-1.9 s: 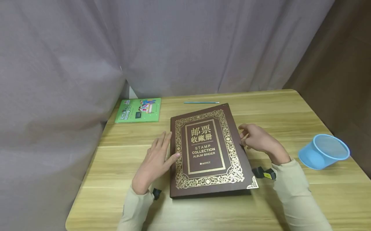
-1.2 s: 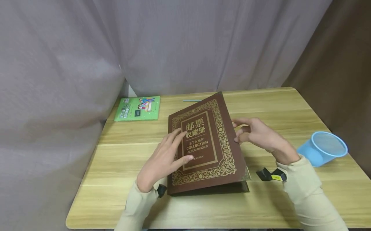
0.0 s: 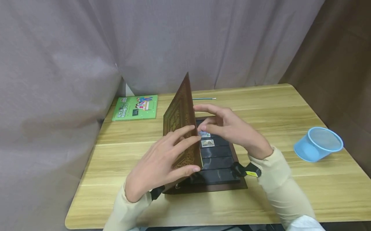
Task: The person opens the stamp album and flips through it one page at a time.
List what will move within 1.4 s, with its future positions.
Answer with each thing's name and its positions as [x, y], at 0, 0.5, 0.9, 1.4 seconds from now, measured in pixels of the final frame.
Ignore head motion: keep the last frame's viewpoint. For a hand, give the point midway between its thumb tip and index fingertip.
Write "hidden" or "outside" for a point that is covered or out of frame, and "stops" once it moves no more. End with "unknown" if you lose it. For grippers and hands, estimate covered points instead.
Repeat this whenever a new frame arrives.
left hand: [207, 152] [200, 158] [191, 158] [172, 158]
right hand: [203, 118] [197, 119] [206, 113] [211, 117]

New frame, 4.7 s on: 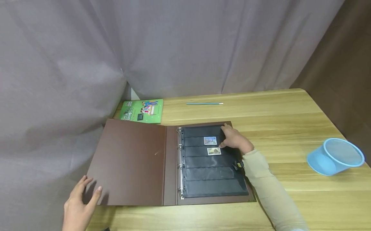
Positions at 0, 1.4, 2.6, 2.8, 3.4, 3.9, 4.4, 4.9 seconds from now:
left hand: [104, 181] [141, 183] [161, 185] [162, 186] [162, 178] [171, 166] [180, 155] [187, 145]
right hand: [227, 136] [226, 137] [232, 128] [235, 129] [232, 133] [223, 127] [209, 122] [194, 122]

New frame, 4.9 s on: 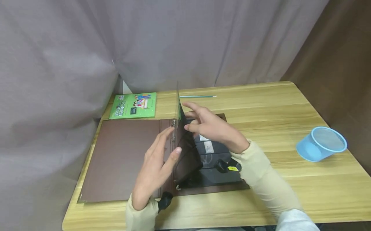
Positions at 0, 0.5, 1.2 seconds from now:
left hand: [184, 136] [184, 136] [171, 141]
right hand: [190, 114] [177, 117] [190, 119]

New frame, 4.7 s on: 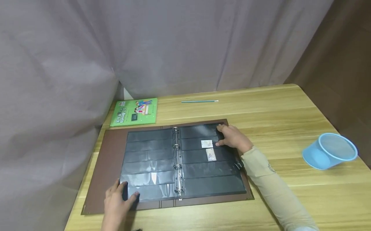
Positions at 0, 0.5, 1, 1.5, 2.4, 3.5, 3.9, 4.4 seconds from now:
left hand: [138, 187] [139, 188] [138, 182] [139, 177] [157, 150] [190, 136] [194, 136] [180, 143]
right hand: [222, 135] [221, 135] [222, 130] [227, 125] [219, 116] [192, 104] [184, 103] [197, 107]

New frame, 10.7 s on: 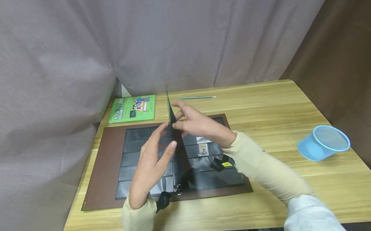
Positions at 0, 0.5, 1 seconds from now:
left hand: [179, 131] [174, 134] [160, 140]
right hand: [178, 114] [168, 120] [187, 113]

